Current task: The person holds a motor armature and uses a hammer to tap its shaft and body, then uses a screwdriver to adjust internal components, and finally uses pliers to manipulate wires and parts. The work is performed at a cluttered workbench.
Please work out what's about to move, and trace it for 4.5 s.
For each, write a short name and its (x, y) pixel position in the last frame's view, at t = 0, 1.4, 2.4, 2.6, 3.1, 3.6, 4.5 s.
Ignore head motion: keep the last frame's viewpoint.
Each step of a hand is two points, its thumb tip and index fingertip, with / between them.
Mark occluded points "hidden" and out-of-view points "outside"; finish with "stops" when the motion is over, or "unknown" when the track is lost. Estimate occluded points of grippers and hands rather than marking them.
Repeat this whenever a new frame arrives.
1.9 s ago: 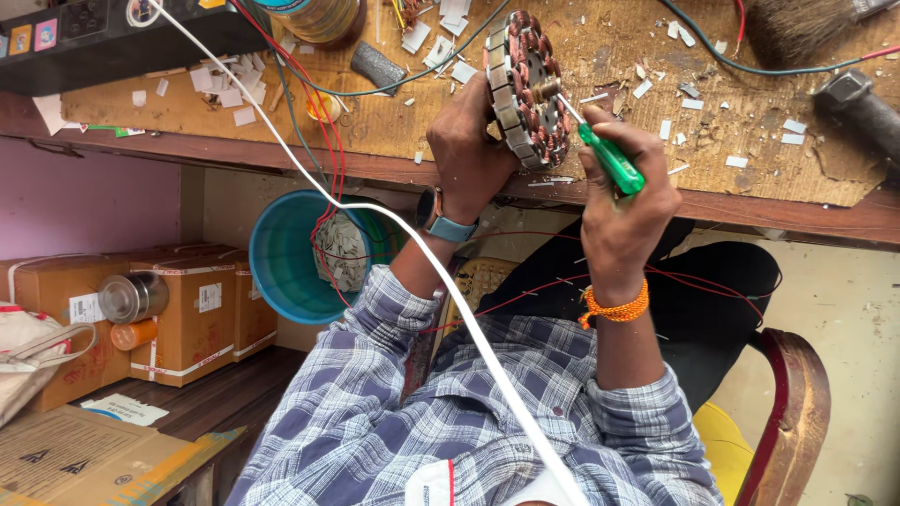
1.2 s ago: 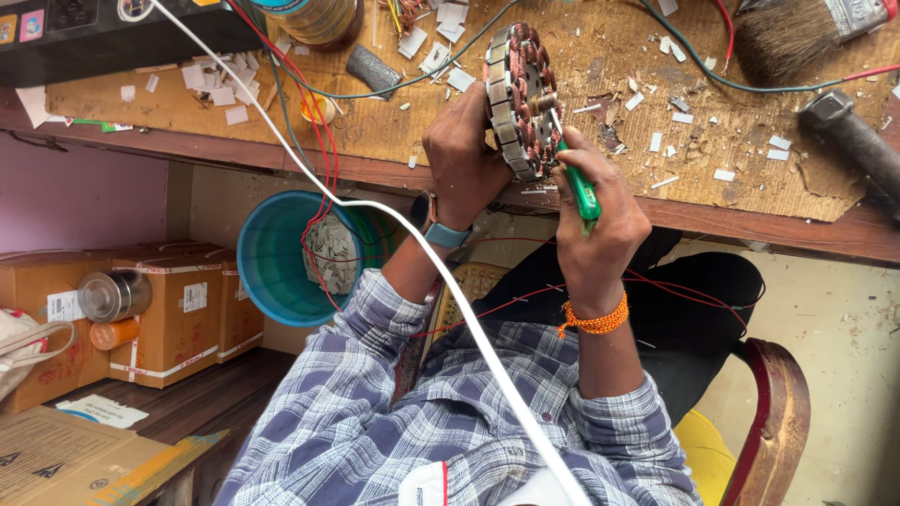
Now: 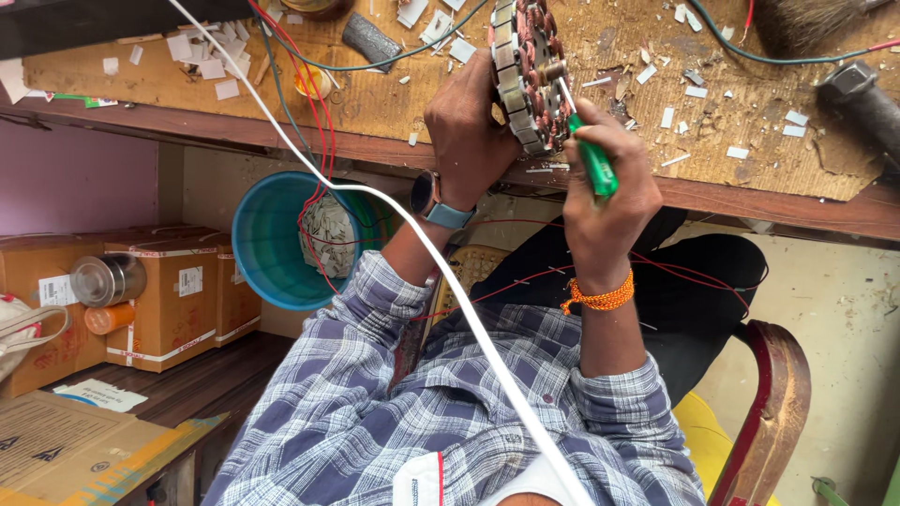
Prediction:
copper-wound motor armature with shaft: (532, 76) (587, 113) (486, 175) (549, 155) (549, 156) (548, 168) (584, 168)
green-handled screwdriver: (588, 145) (681, 84) stops
left hand: (543, 92)/(505, 43) (515, 147)/(540, 140) (406, 251)/(452, 82) (433, 208)/(479, 102) (454, 192)/(475, 127) (474, 227)/(459, 147) (528, 238)/(491, 130)
right hand: (567, 138)/(585, 127) (628, 155)/(639, 119) (555, 202)/(537, 166) (605, 202)/(588, 165) (596, 210)/(585, 178) (600, 228)/(603, 179) (616, 219)/(605, 170)

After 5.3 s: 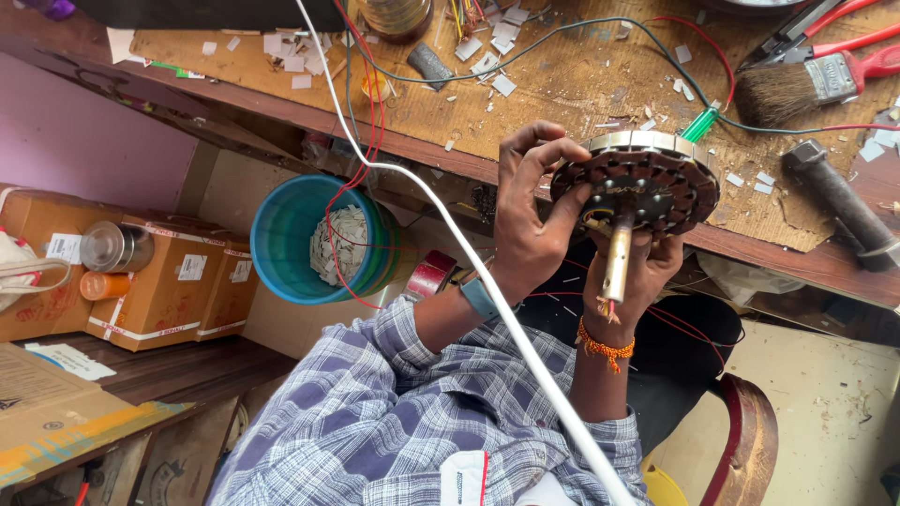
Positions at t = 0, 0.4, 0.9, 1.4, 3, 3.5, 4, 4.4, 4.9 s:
copper-wound motor armature with shaft: (634, 186) (642, 194) (635, 187) (588, 194) (541, 196) (554, 211) (573, 219) (591, 233) (593, 251)
large steel bolt with nut: (841, 205) (841, 205) (841, 205) (841, 205) hidden (763, 252) (742, 267) (765, 311) (788, 332)
left hand: (592, 188)/(583, 157) (644, 203)/(662, 137) (633, 178)/(639, 135) (483, 293)/(533, 95) (465, 187)/(556, 157) (496, 256)/(562, 150) (529, 272)/(581, 149) (532, 282)/(597, 162) (522, 283)/(617, 180)
right hand: (648, 234)/(653, 200) (643, 243)/(653, 209) (639, 231)/(645, 200) (621, 230)/(595, 200) unknown

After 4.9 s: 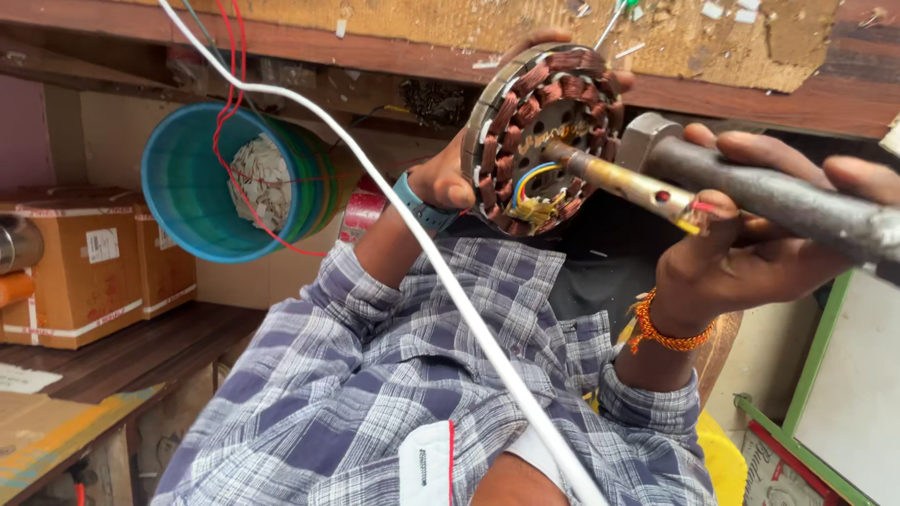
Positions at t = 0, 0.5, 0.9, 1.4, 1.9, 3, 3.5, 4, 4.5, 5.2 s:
copper-wound motor armature with shaft: (543, 141) (538, 157) (550, 159) (558, 187) (566, 186) (519, 104) (499, 89) (497, 84) (491, 75) (469, 26)
large steel bolt with nut: (780, 197) (763, 236) (719, 190) (732, 200) (712, 185) (727, 236) (646, 198) (612, 196) (594, 201) (857, 110)
left hand: (460, 201)/(562, 33) (444, 174)/(564, 93) (475, 135)/(558, 99) (492, 151)/(596, 149) (509, 155)/(589, 169) (478, 226)/outside (446, 214)/outside (454, 206)/outside (461, 202)/outside (427, 139)/outside
right hand: (704, 173)/(808, 152) (680, 202)/(764, 172) (694, 208)/(744, 155) (712, 223)/(745, 173) (707, 224)/(722, 174) (678, 268)/(845, 240) (669, 228)/(752, 161) (568, 219)/(735, 144) (563, 225)/(686, 166) (851, 158)/(899, 135)

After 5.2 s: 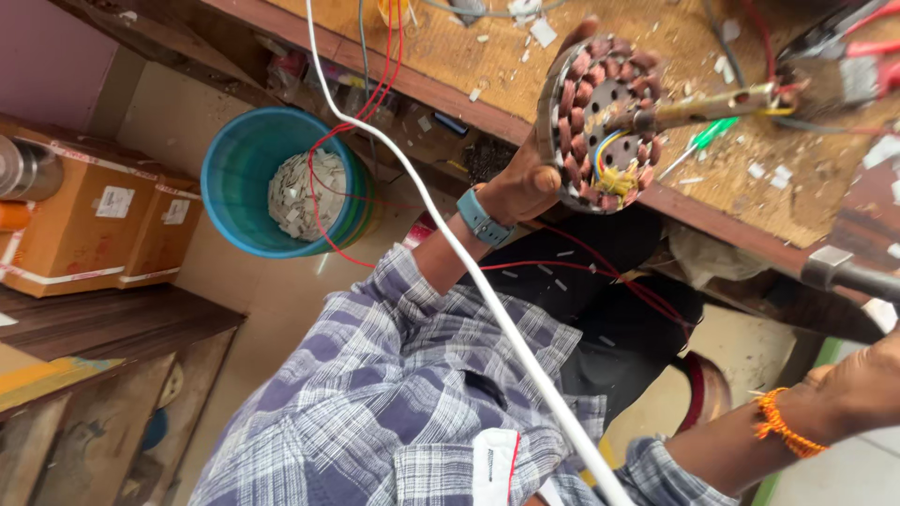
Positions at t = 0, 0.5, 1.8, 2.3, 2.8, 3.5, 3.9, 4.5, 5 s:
copper-wound motor armature with shaft: (602, 126) (579, 97) (649, 100) (652, 109) (672, 104) (683, 102) (692, 105) (700, 116) (696, 116)
large steel bolt with nut: (865, 278) hidden outside stops
metal scissors: hidden hidden hidden hidden hidden hidden (775, 425) (654, 386) (773, 331)
left hand: (545, 198)/(587, 60) (542, 171)/(569, 13) (652, 192)/(628, 20) (652, 208)/(635, 41) (670, 200)/(644, 35) (676, 209)/(679, 35) (682, 210)/(690, 38) (685, 218)/(709, 50) (683, 221)/(703, 51)
right hand: (857, 316)/(896, 308) (895, 198)/outside outside outside outside unknown

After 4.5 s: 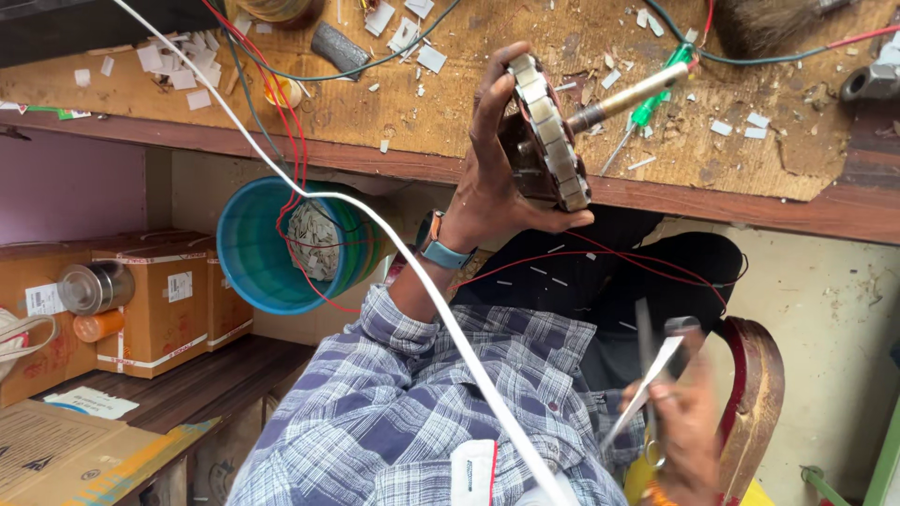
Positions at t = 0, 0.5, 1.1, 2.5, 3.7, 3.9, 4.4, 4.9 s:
metal scissors: (651, 377) (743, 314) (655, 172) (652, 190) (611, 186) (607, 179) (616, 179) (607, 175)
left hand: (591, 228)/(507, 83) (589, 231)/(502, 87) (595, 226)/(510, 68) (596, 227)/(518, 76) (574, 213)/(477, 63) (576, 218)/(481, 67) (579, 221)/(502, 60) (575, 220)/(497, 62)
right hand: (651, 381)/(684, 332) (730, 308)/(862, 280) (647, 190)/(670, 158) (640, 194)/(657, 160) (610, 201)/(624, 163) (606, 205)/(618, 168) (612, 206)/(628, 163) (607, 202)/(620, 162)

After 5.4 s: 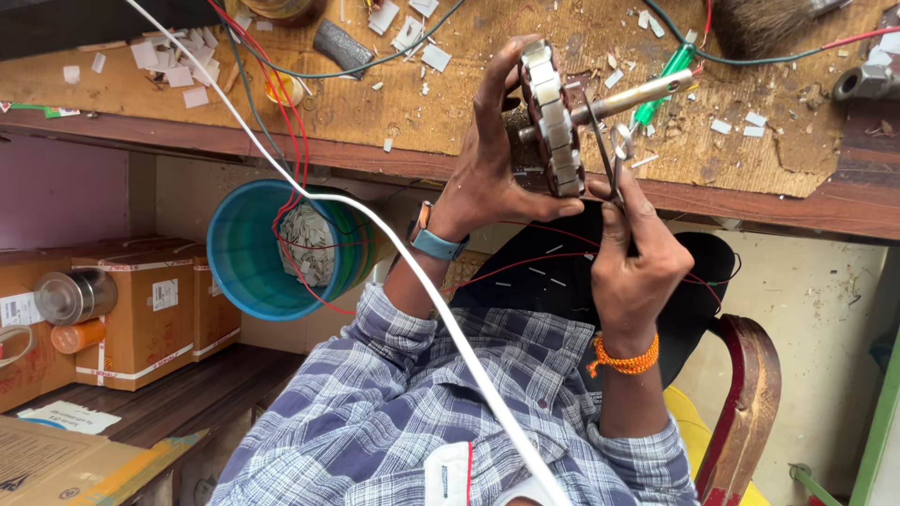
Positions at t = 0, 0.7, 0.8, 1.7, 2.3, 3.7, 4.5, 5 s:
copper-wound motor armature with shaft: (553, 119) (554, 115) (552, 126) (583, 154) (568, 126) (590, 212) (628, 239) (538, 197)
metal scissors: (613, 177) (617, 176) (627, 189) (647, 225) (618, 212) (775, 189) (830, 239) (782, 257)
left hand: (580, 217)/(507, 59) (582, 215)/(506, 54) (582, 224)/(512, 63) (583, 250)/(571, 136) (583, 226)/(534, 75) (538, 169)/(623, 170) (527, 245)/(672, 234) (543, 278)/(508, 111)
right hand: (607, 197)/(623, 162) (609, 197)/(628, 162) (619, 196)/(636, 160) (647, 235)/(653, 203) (615, 232)/(623, 206) (701, 202)/(751, 158) (748, 243)/(783, 213) (801, 249)/(799, 206)

